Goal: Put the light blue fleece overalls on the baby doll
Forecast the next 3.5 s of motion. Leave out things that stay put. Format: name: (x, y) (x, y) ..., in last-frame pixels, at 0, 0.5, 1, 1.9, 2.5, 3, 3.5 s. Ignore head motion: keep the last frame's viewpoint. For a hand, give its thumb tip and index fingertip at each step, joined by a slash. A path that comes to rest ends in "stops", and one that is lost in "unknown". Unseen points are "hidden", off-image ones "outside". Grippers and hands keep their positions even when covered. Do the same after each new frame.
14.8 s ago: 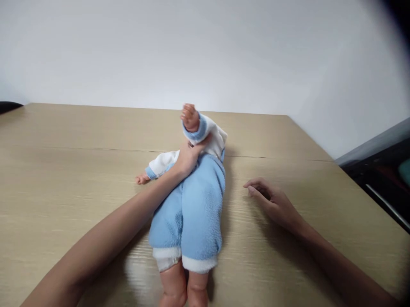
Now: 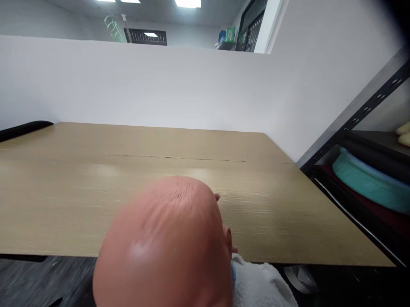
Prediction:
baby doll in white clothes: hidden hidden (200, 233) (200, 185) (199, 179) stops

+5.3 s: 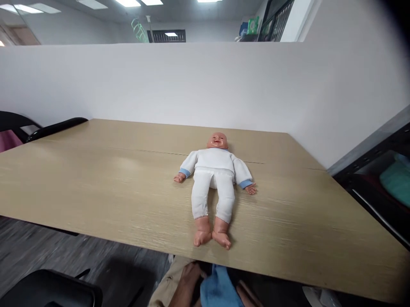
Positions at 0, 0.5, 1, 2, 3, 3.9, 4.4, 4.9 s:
light blue fleece overalls: (219, 288) (234, 274) (258, 245) (208, 183) (214, 167) (216, 166) (216, 159) (228, 160)
left hand: (208, 297)/(208, 284) (203, 305)/(215, 271) (220, 281)/(221, 257) (204, 142)/(206, 148) (208, 117)/(209, 121) (232, 141)/(228, 136) (230, 140)/(221, 131) (220, 145)/(222, 140)

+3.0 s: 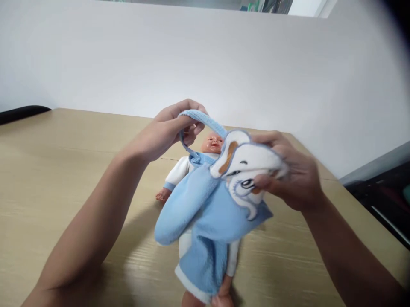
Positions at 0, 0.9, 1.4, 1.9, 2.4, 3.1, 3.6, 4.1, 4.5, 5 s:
light blue fleece overalls: (215, 205) (218, 206) (218, 193) (236, 189) (236, 194) (244, 242) (223, 273) (215, 239) (216, 248) (206, 267)
left hand: (205, 114)/(205, 120) (253, 169)/(240, 150) (247, 162)/(227, 141) (225, 166)/(226, 155) (212, 215)/(203, 201) (230, 239)/(236, 228) (220, 290)/(207, 276) (202, 231)/(203, 217) (197, 234)/(197, 216) (188, 257)/(189, 245)
right hand: (248, 175)/(256, 171) (266, 188)/(241, 152) unknown

